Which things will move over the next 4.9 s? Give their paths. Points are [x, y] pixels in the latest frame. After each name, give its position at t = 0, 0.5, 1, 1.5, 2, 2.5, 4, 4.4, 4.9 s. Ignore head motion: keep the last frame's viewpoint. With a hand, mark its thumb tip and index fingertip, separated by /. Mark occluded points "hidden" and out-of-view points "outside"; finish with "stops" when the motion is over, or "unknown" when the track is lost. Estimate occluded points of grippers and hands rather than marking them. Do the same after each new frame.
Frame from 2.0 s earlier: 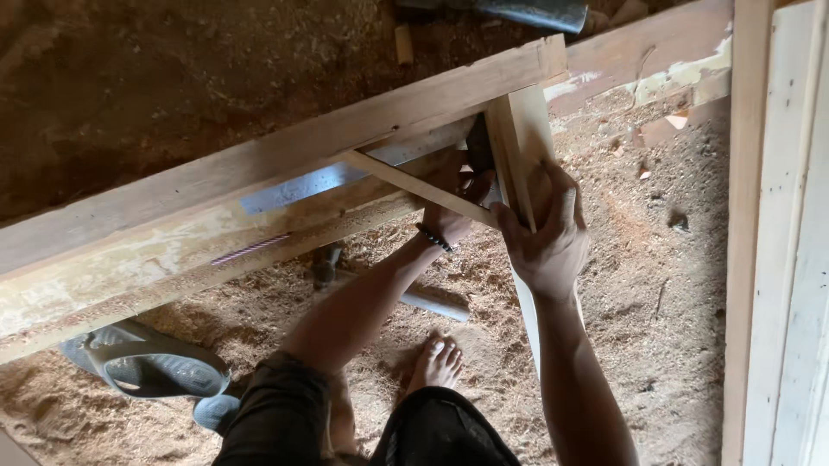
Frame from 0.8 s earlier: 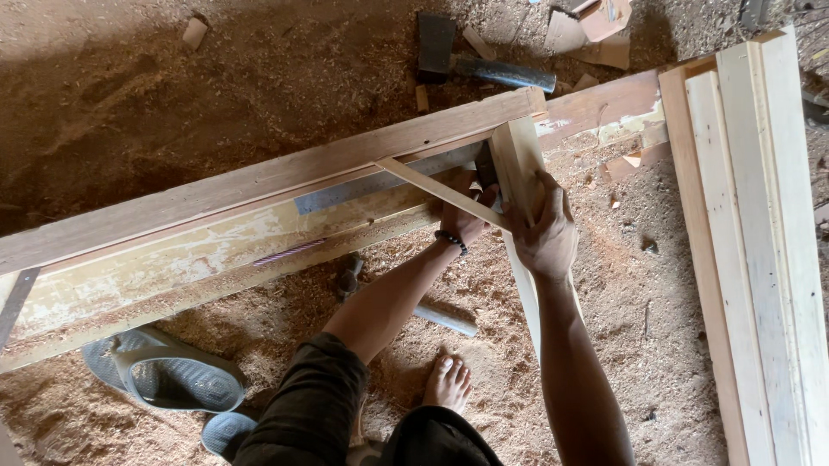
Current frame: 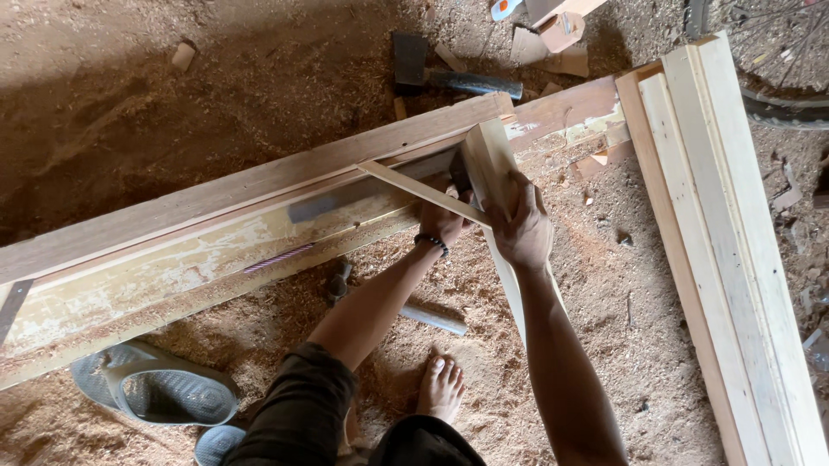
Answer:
metal try square with black handle: [382, 185] [397, 196] [397, 196] [397, 196] [397, 196] [397, 196] [387, 191] [378, 184] [376, 183]
wooden door frame with corner braces: [317, 164] [316, 159] [318, 160] [325, 157] [316, 157] [299, 156] [311, 164] stops
left hand: [481, 202]/[468, 196] [381, 164]/[367, 132] [381, 164]/[342, 153] [380, 164]/[343, 151] [372, 162]/[338, 150] [367, 160]/[326, 148] [476, 215]/[460, 241] [474, 205]/[462, 223] [473, 202]/[456, 198]
right hand: [485, 209]/[513, 178] [510, 266]/[535, 262] [513, 259]/[537, 275] [516, 256]/[537, 274] [549, 355]/[574, 338] [553, 393]/[576, 411] [558, 402]/[579, 419] stops

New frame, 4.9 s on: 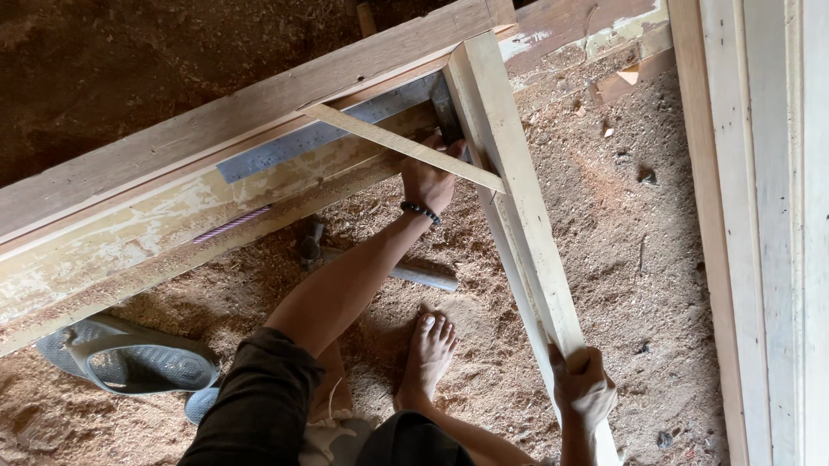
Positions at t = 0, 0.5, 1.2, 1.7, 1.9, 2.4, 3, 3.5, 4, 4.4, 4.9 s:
metal try square with black handle: [345, 127] [354, 155] [315, 134] stops
ball-peen hammer: [399, 272] [399, 272] [322, 236] [350, 267] [343, 211] [376, 78] [358, 92] [430, 164] [396, 188] [375, 160] [411, 154]
wooden door frame with corner braces: [246, 113] [217, 96] stops
left hand: [464, 146]/[447, 138] [449, 192]/[444, 192] [426, 224]/[419, 208] [350, 313]/[347, 297] [371, 316]/[369, 304] [560, 156]/[544, 168] [440, 5]/[388, 55] [361, 47]/[345, 99] [369, 8]/[339, 40] outside/[344, 28] [362, 11]/[330, 43]
right hand: [555, 354]/[577, 373] [483, 352]/[505, 342] [402, 296]/[408, 289] [480, 320]/[488, 303] [514, 256]/[520, 251] [555, 45]/[550, 41] [410, 46]/[397, 31] [426, 133]/[424, 146] [389, 177]/[378, 191] [391, 153]/[375, 155] [413, 147]/[402, 144]

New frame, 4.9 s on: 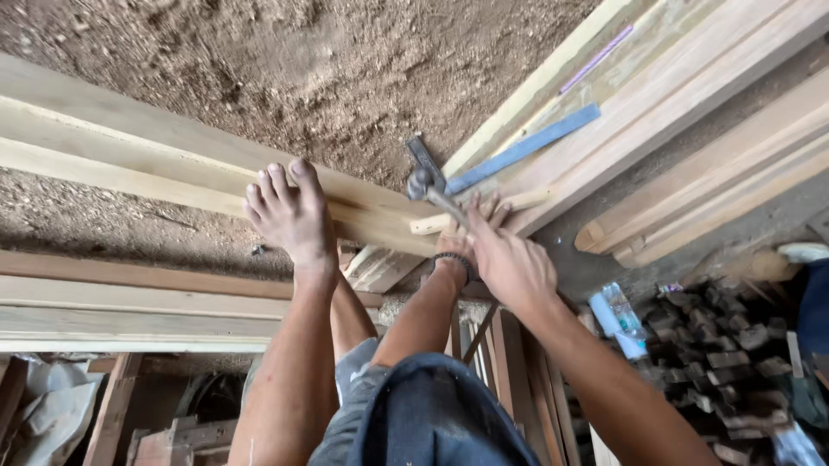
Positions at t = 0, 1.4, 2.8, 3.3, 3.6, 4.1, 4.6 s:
ball-peen hammer: [444, 203] [449, 272] [477, 278] [450, 258] [477, 305] [484, 315] [464, 280]
left hand: [505, 232]/[514, 203] [484, 198]/[455, 160] [456, 159]/[422, 96] [458, 163]/[432, 100] [462, 166]/[429, 110] [467, 172]/[434, 114] [472, 176]/[436, 118]
right hand: [474, 249]/[467, 223] [433, 300]/[433, 287] [461, 292]/[464, 283] [440, 280]/[438, 262] [459, 308]/[459, 299] [466, 317]/[468, 309] [452, 307]/[446, 293]

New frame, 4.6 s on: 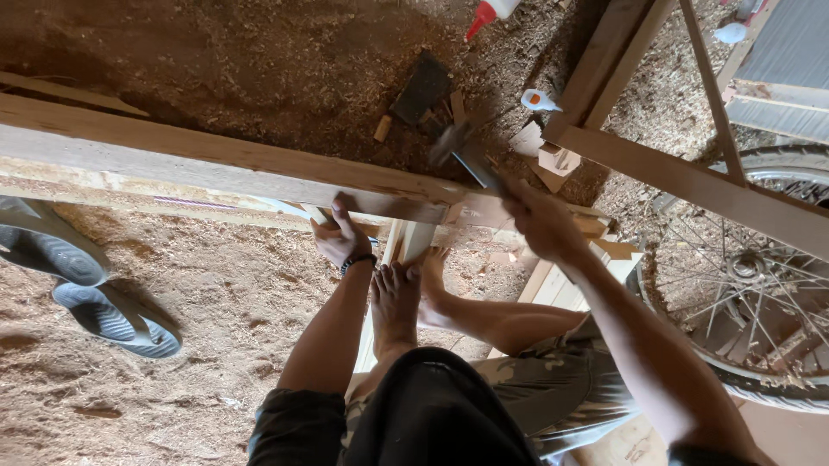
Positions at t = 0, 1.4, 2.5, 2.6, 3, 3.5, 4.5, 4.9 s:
ball-peen hammer: [482, 170] [493, 158] [470, 181] [472, 181] [468, 190] [442, 164] [376, 133] [336, 123]
left hand: [337, 205]/[316, 224] [338, 205]/[325, 222] [413, 229]/[406, 212] [414, 215]/[402, 200] [410, 205]/[406, 214] [411, 213]/[410, 211] [328, 184]/[340, 193] [332, 200]/[331, 186]
right hand: [505, 206]/[508, 185] [483, 209]/[485, 187] [472, 224]/[482, 203] [471, 224]/[480, 203] [458, 231]/[471, 202] [440, 215]/[453, 180] [385, 180]/[398, 140] [347, 174]/[355, 132]

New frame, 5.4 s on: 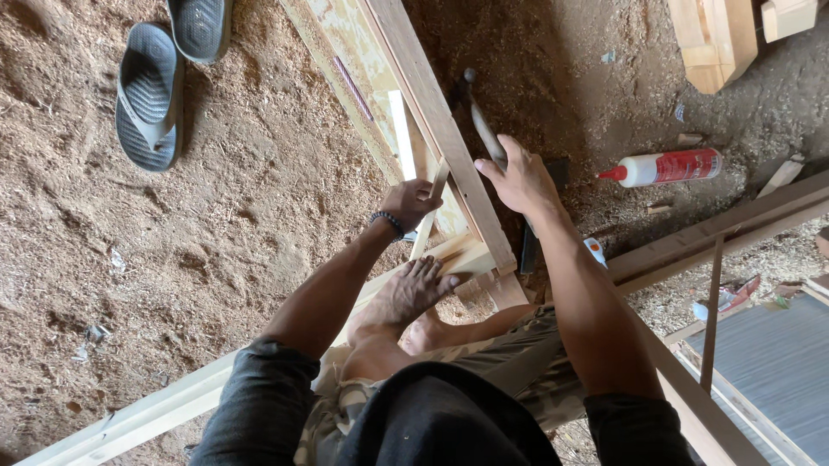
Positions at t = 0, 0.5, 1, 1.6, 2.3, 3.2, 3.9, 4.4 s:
metal try square with black handle: [404, 140] [404, 140] [404, 140] [404, 140] [404, 140] [387, 208] [333, 213] outside
ball-peen hammer: [488, 136] [499, 158] [520, 236] [341, 131] outside [298, 10] stops
left hand: [448, 208]/[441, 196] [449, 188]/[442, 209] [445, 198]/[421, 193] [315, 124]/[309, 120] [141, 3]/[147, 8] [236, 19]/outside outside outside
right hand: [484, 168]/[501, 148] [493, 183]/[509, 170] [492, 266]/[508, 260] [314, 181]/[347, 179] [164, 5]/[201, 29] [372, 222]/[397, 257] [334, 213]/[345, 220] outside

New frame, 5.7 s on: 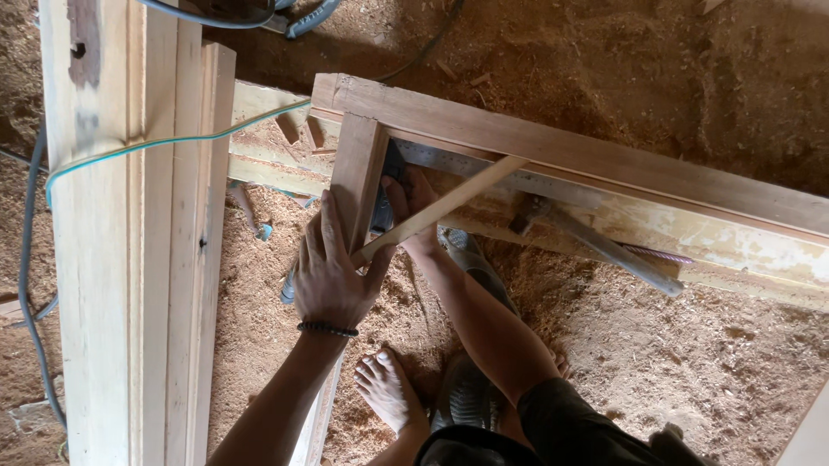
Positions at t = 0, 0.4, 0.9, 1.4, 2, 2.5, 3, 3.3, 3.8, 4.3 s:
metal try square with black handle: [469, 168] [476, 167] [478, 175] [475, 170] [475, 186] [477, 179] [476, 175] [475, 170] [478, 168] [496, 169]
left hand: [397, 255]/[325, 198] [400, 255]/[326, 197] [402, 259]/[330, 202] [403, 259]/[330, 201] [391, 252]/[331, 201] [375, 256]/[329, 197] [377, 256]/[327, 199] [382, 252]/[329, 197] [324, 389]/[316, 362] [402, 374]/[383, 348]
right hand: [388, 186]/[395, 200] [387, 187]/[394, 197] [382, 191]/[386, 198] [391, 185]/[395, 192] [389, 180]/[395, 187] [386, 174]/[393, 184] [386, 180]/[389, 186] [389, 179]/[392, 182] [389, 182]/[399, 194] [405, 179]/[408, 195]

